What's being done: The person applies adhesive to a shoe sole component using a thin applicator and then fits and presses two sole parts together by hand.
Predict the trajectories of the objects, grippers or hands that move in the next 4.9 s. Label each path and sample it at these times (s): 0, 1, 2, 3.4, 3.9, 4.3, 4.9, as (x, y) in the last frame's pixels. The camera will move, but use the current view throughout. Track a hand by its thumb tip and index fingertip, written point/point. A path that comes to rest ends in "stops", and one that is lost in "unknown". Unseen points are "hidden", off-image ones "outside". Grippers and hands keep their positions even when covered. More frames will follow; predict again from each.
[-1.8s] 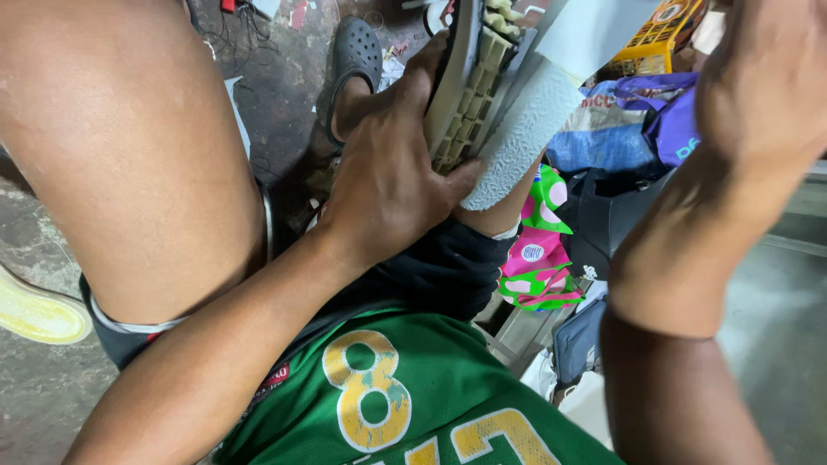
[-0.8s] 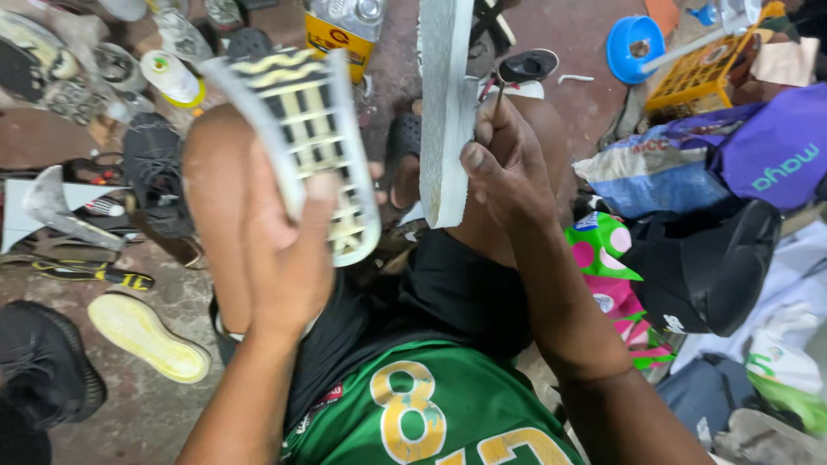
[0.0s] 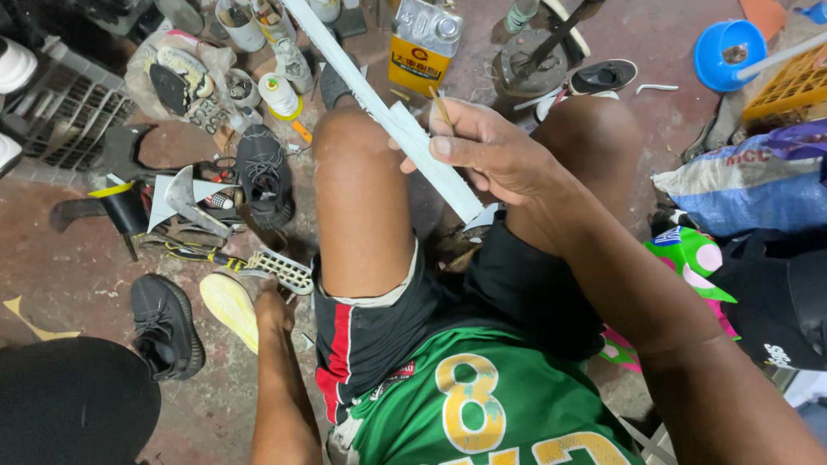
white foam shoe sole: (384, 114) (368, 117) (305, 111) (332, 120) (335, 120) (334, 117) (326, 117)
cream and gray lattice shoe sole: (275, 270) (302, 286) (266, 285) stops
thin applicator stick: (441, 108) (441, 119) (418, 96) (409, 107) (417, 118) (422, 119) (420, 142)
left hand: (269, 268)/(279, 260) (259, 252)/(255, 255) (243, 45)/outside (288, 64)/(244, 13) (291, 62)/(249, 13) (287, 57)/(255, 10) (278, 58)/(267, 27)
right hand: (437, 144)/(422, 139) (430, 172)/(447, 151) (417, 95)/(395, 110) (367, 131)/(367, 125) (373, 137)/(369, 129) (377, 142)/(373, 133) (382, 162)/(377, 152)

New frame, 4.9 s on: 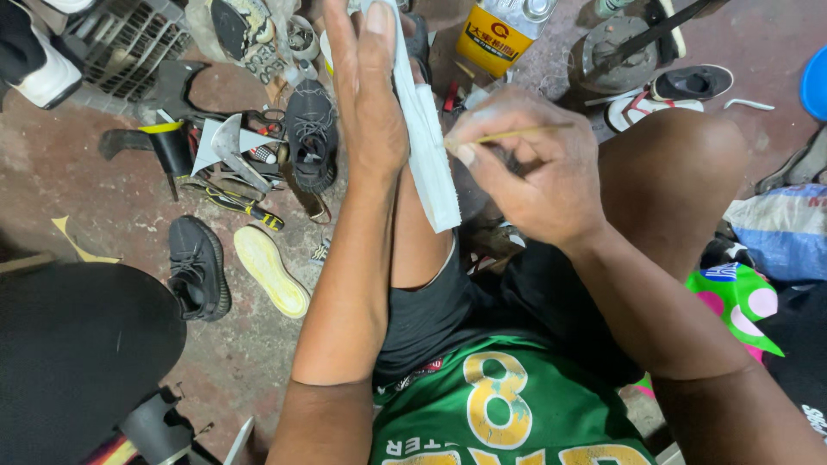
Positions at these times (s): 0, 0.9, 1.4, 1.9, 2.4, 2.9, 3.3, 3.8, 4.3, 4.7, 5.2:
white foam shoe sole: (411, 90) (408, 102) (406, 104) (416, 99) (417, 98) (415, 104) (419, 105) (416, 107) stops
thin applicator stick: (510, 133) (509, 166) (527, 155) (504, 84) (503, 98) (499, 127) (503, 155) (502, 148) (501, 162) (500, 169) (495, 165)
left hand: (375, 20)/outside (355, 23)/(379, 30) (358, 23)/(390, 30) (385, 21)/outside (386, 23)/(402, 6) (384, 27)/(403, 20) (382, 27)/(406, 35) (378, 25)/(406, 44) (374, 22)/(406, 45) (364, 20)/(410, 55) (367, 26)/(410, 59)
right hand: (464, 149)/(461, 137) (469, 182)/(463, 170) (480, 178)/(479, 171) (449, 103)/(451, 93) (448, 110)/(447, 105) (447, 131)/(444, 122) (453, 158)/(451, 150) (460, 167)/(454, 157) (458, 176)/(460, 172) (457, 187)/(454, 179) (455, 183)/(451, 173)

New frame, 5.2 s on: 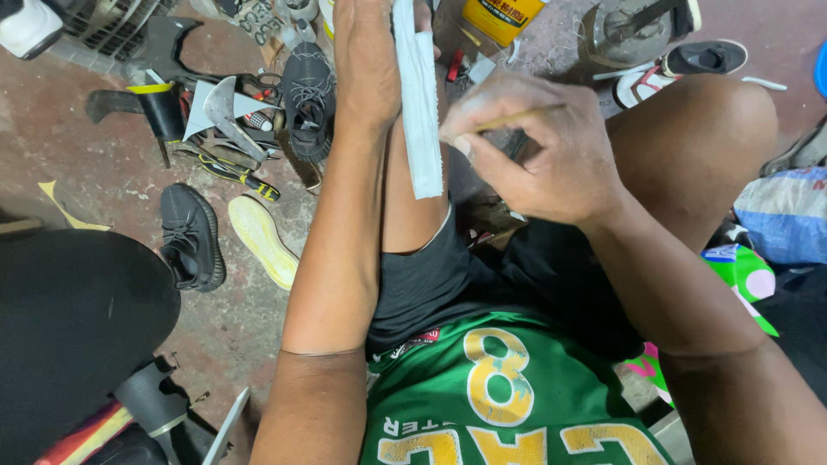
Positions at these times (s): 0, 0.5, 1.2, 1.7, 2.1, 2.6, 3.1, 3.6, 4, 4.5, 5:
white foam shoe sole: (416, 67) (418, 63) (412, 46) (409, 47) (409, 47) (344, 19) outside outside outside outside (429, 30)
thin applicator stick: (504, 121) (506, 115) (496, 76) (491, 36) (506, 10) (553, 31) (482, 83) (561, 27) (526, 71) (485, 123) outside
left hand: outside/(415, 11) outside/(413, 5) outside outside outside outside outside outside outside outside (349, 20)/outside
right hand: (460, 143)/(458, 130) (461, 130)/(459, 120) (446, 101)/(449, 87) (437, 61)/(437, 45) (436, 35)/(437, 25) (512, 62)/(496, 60) (493, 46)/(476, 89) outside/(537, 20) outside/(538, 15) (443, 141)/(466, 95) outside

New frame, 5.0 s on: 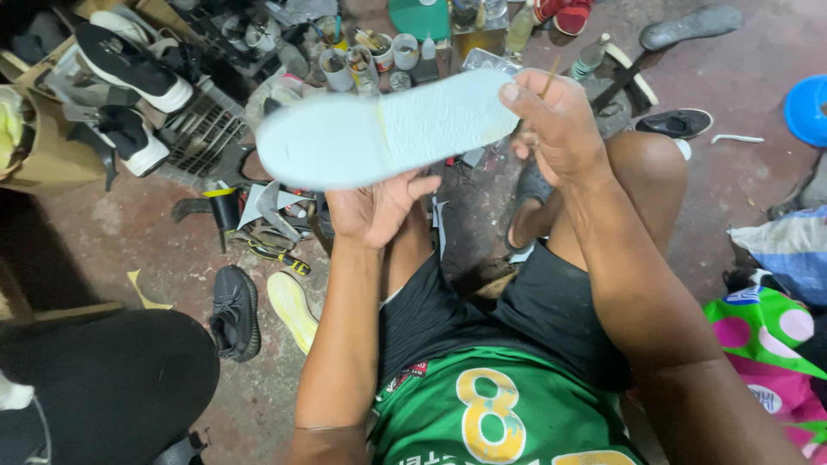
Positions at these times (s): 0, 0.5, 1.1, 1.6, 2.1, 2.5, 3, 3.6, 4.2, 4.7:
white foam shoe sole: (385, 132) (436, 230) (386, 247) (370, 267) (371, 276) (368, 272) (367, 270) (373, 268) (368, 227) (404, 203)
thin applicator stick: (549, 80) (531, 122) (505, 179) (456, 204) (451, 210) (456, 210) (452, 207) (469, 208) (512, 161) (510, 181)
left hand: (335, 131)/(401, 103) (429, 169)/(466, 168) (403, 204)/(435, 198) (405, 239)/(428, 210) (408, 249)/(423, 206) (408, 246)/(433, 208) (407, 243)/(433, 207) (410, 241)/(428, 203) (362, 189)/(396, 173) (378, 156)/(401, 137)
right hand: (503, 84)/(494, 98) (491, 108)/(489, 139) (481, 186)/(470, 181) (439, 212)/(429, 202) (435, 217)/(424, 204) (437, 216)/(427, 207) (439, 216)/(428, 209) (450, 223)/(442, 221) (503, 168)/(491, 168) (490, 189)/(475, 184)

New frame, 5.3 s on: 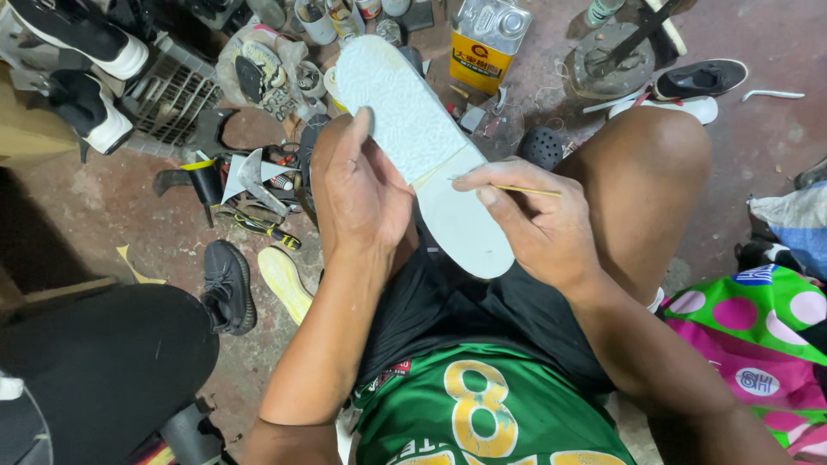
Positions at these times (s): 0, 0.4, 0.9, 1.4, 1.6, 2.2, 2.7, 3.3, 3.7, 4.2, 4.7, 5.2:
white foam shoe sole: (424, 158) (440, 164) (387, 194) (339, 207) (337, 214) (351, 213) (392, 207) (380, 205) (387, 208) (393, 201) (394, 195) (397, 195)
thin applicator stick: (514, 189) (521, 152) (524, 166) (524, 167) (527, 172) (537, 157) (464, 133) (433, 167) (438, 154) (441, 149) (443, 152) (451, 166)
left hand: (352, 113)/(383, 88) (329, 100)/(377, 67) (305, 97)/(358, 58) (315, 115)/(357, 65) (316, 113)/(367, 73) (324, 107)/(379, 73) (326, 123)/(346, 79) (304, 157)/(333, 93) (328, 142)/(333, 97) (343, 136)/(334, 98) stops
right hand: (487, 189)/(471, 182) (509, 161)/(494, 156) (499, 174)/(492, 167) (500, 178)/(492, 166) (499, 183)/(493, 174) (505, 167)/(499, 164) (436, 147)/(432, 136) (401, 182)/(397, 171) (409, 165)/(408, 159) (411, 156)/(405, 147) (416, 160)/(411, 149) (419, 172)/(417, 161)

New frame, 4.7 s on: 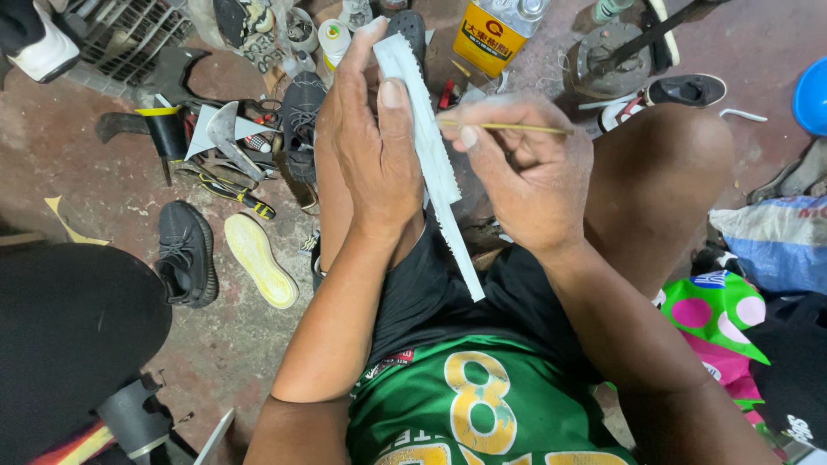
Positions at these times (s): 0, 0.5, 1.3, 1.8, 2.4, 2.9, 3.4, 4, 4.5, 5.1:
thin applicator stick: (503, 125) (508, 142) (512, 144) (510, 142) (513, 167) (516, 178) (514, 163) (500, 106) (493, 97) (498, 124)
left hand: (391, 89)/(374, 40) (391, 88)/(374, 41) (390, 79)/(379, 34) (385, 73)/(378, 29) (370, 70)/(365, 28) (365, 67)/(361, 30) (368, 70)/(361, 29) (375, 75)/(369, 30) (374, 73)/(366, 33) (368, 72)/(367, 40)
right hand: (469, 131)/(466, 117) (469, 145)/(470, 132) (470, 144)/(470, 131) (470, 148)/(470, 138) (473, 167)/(472, 159) (476, 176)/(473, 165) (471, 164)/(470, 154) (454, 107)/(454, 100) (452, 103)/(454, 98) (457, 129)/(457, 126)

